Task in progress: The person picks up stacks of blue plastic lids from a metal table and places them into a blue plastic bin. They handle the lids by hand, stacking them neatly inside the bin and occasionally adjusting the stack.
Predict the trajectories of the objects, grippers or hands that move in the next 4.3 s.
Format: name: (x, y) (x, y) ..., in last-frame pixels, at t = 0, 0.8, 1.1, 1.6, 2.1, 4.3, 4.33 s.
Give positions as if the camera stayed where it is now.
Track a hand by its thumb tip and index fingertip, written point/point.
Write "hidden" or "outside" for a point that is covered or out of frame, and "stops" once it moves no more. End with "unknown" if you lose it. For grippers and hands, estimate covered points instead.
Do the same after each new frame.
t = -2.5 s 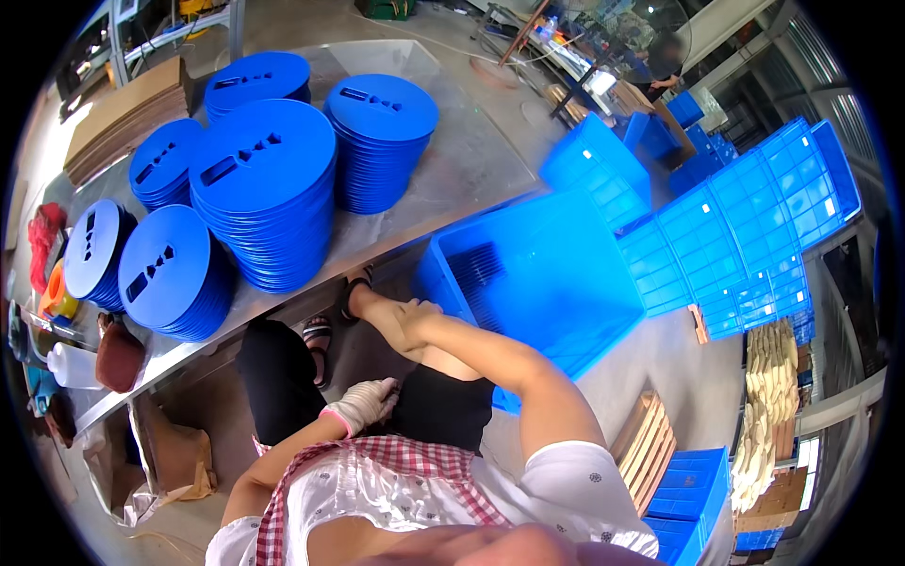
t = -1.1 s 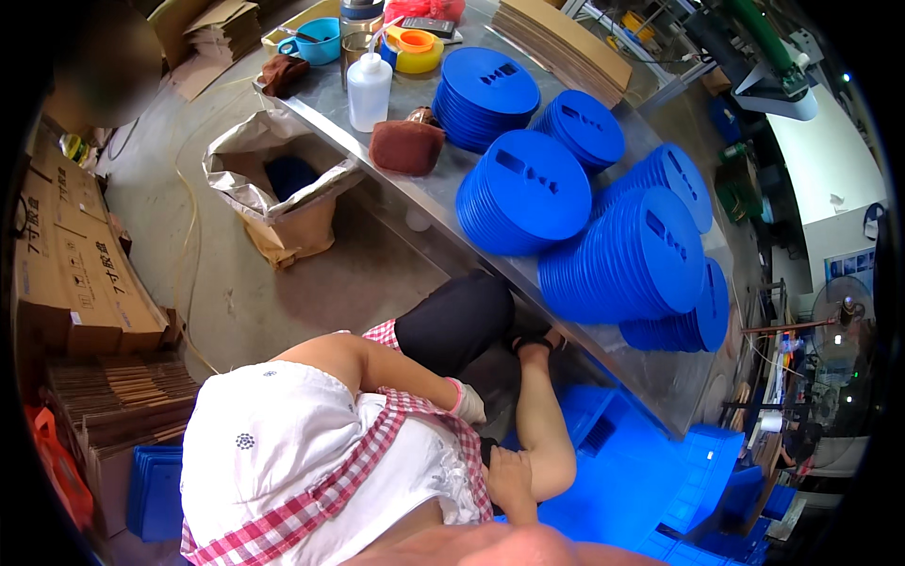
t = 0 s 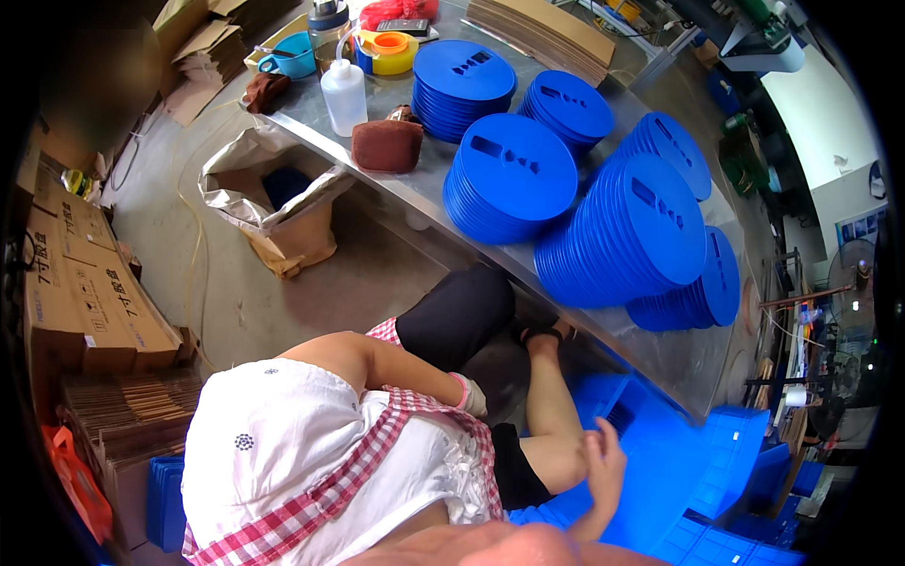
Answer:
left hand: (468, 422)/(474, 418) (447, 404)/(456, 399) (462, 415)/(463, 404) (451, 404)/(456, 394) stops
right hand: (589, 438)/(597, 422) (555, 353)/(558, 368) (533, 360)/(542, 363) (528, 341)/(536, 338) (518, 341)/(527, 338) (551, 362)/(554, 362) (551, 362)/(554, 361)

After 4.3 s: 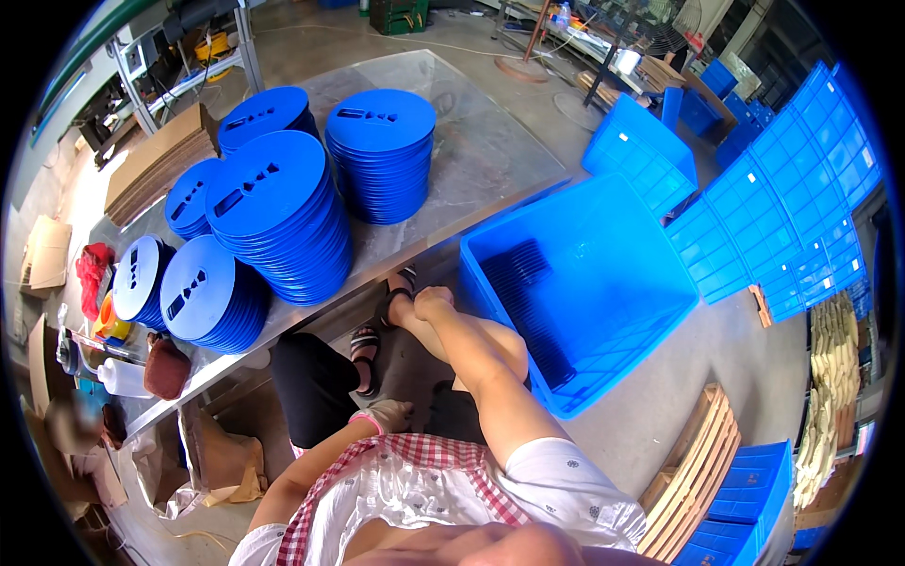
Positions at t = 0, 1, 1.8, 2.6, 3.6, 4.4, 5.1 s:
left hand: (409, 422)/(408, 412) (414, 420)/(417, 410) (417, 422)/(417, 410) (208, 179)/(201, 174) (182, 203)/(197, 193) (151, 285)/(174, 281) (173, 276)/(183, 284)
right hand: (423, 310)/(428, 305) (425, 310)/(432, 303) (422, 313)/(429, 305) (377, 165)/(367, 158) (385, 176)/(371, 173) (250, 268)/(269, 249) (242, 249)/(261, 230)

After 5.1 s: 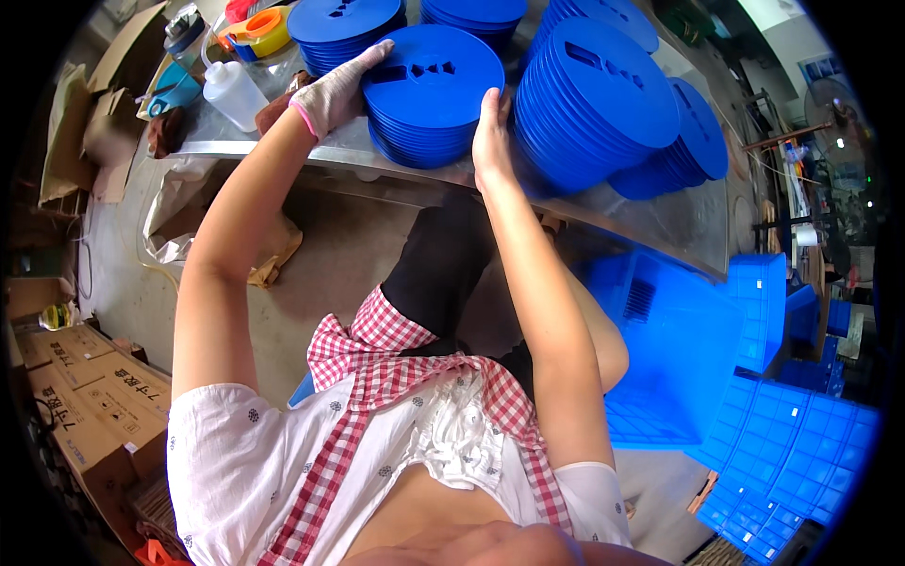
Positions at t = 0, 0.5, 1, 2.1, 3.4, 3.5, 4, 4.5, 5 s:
stack of blue plastic lids: (430, 89) (441, 97) (592, 326) (606, 351) (621, 374) (617, 370) (612, 354) (610, 337) (600, 337)
left hand: (398, 46)/(378, 58) (379, 38)/(380, 46) (407, 166)/(427, 145) (588, 275)/(583, 268) (627, 336)/(610, 357) (623, 332)/(608, 354) (613, 319)/(595, 342) (614, 382)/(601, 381) (553, 412)/(557, 407)
right hand: (494, 88)/(506, 85) (492, 88)/(502, 76) (591, 233)/(592, 172) (649, 356)/(665, 330) (649, 374)/(643, 370) (645, 369)/(637, 367) (633, 341)/(627, 349) (627, 325)/(624, 329) (619, 325)/(623, 327)

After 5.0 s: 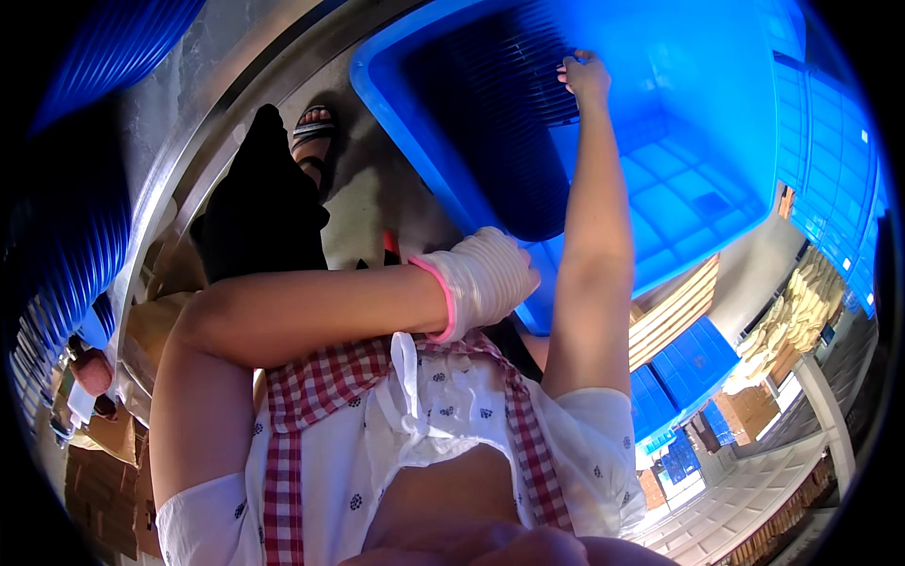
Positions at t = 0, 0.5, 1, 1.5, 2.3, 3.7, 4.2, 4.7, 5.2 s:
stack of blue plastic lids: (546, 91) (550, 90) (562, 89) (570, 87) (564, 89) (558, 91) (558, 85) (560, 86) hidden
left hand: (502, 300)/(509, 280) (483, 296)/(500, 278) (479, 299)/(496, 278) (484, 287)/(491, 277) (478, 293)/(495, 273) (476, 293)/(492, 270) (476, 297)/(496, 268) (472, 294)/(493, 259) (487, 333)/(491, 313)
right hand: (565, 58)/(576, 53) (568, 59)/(584, 49) (595, 57)/(609, 47) (630, 59)/(637, 50) (599, 66)/(602, 56) (596, 78)/(615, 75) (573, 97)/(593, 91) (577, 119)/(599, 110) (586, 183)/(579, 148)

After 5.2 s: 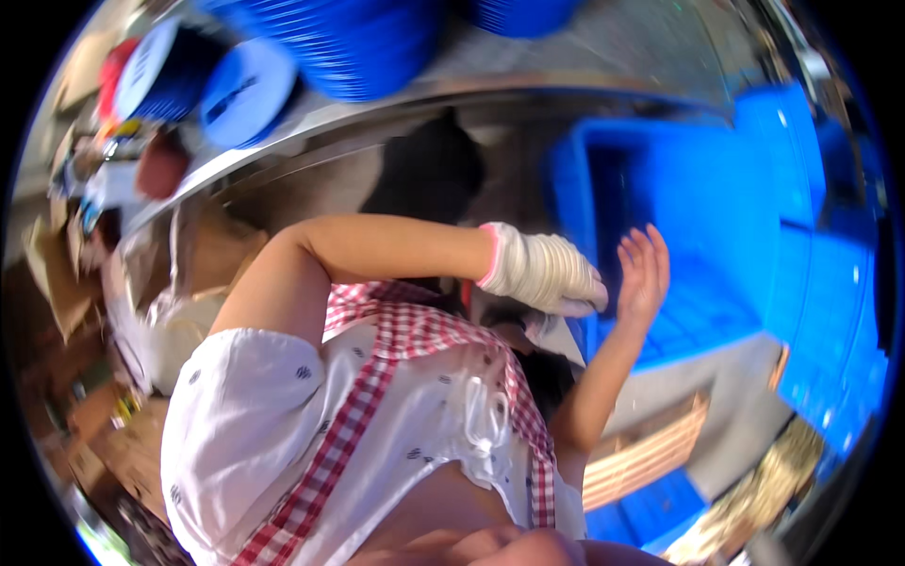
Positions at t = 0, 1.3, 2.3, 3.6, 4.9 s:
thin stack of blue plastic lids: (249, 93) (258, 133) (504, 231) (644, 287) (651, 262)
left hand: (577, 310)/(580, 300) (211, 147)/(196, 97) (473, 181)/(496, 140) (566, 333)/(573, 321) (557, 332)/(564, 320)
right hand: (647, 244)/(645, 226) (401, 206)/(393, 189) (591, 276)/(590, 218) (659, 286)/(670, 283) (668, 267)/(682, 265)

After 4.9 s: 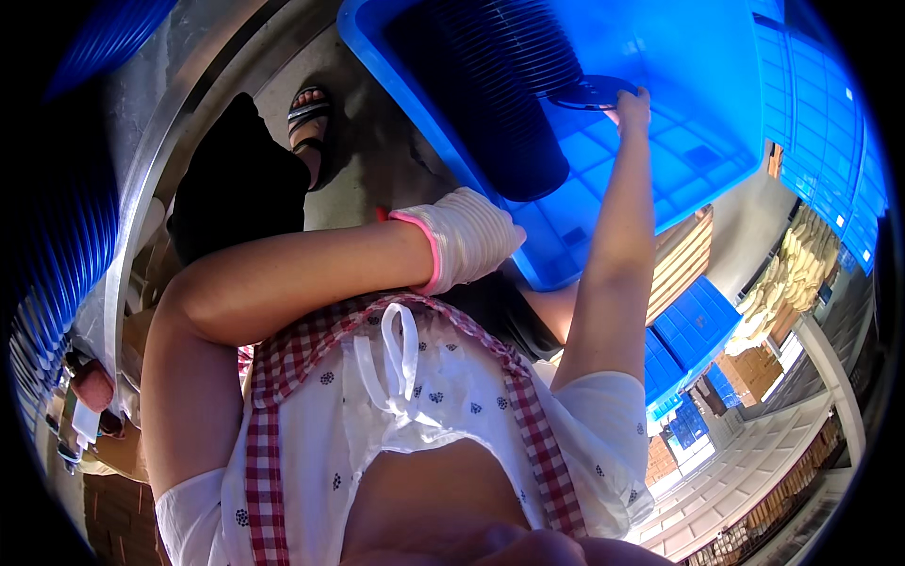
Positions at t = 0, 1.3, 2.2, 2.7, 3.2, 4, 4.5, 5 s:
thin stack of blue plastic lids: (591, 93) (547, 116) stops
left hand: (484, 263)/(490, 241) (440, 255)/(449, 236) unknown
right hand: (615, 95)/(633, 86) outside/(349, 508) (168, 225)/(140, 192) (249, 232)/(213, 207) stops

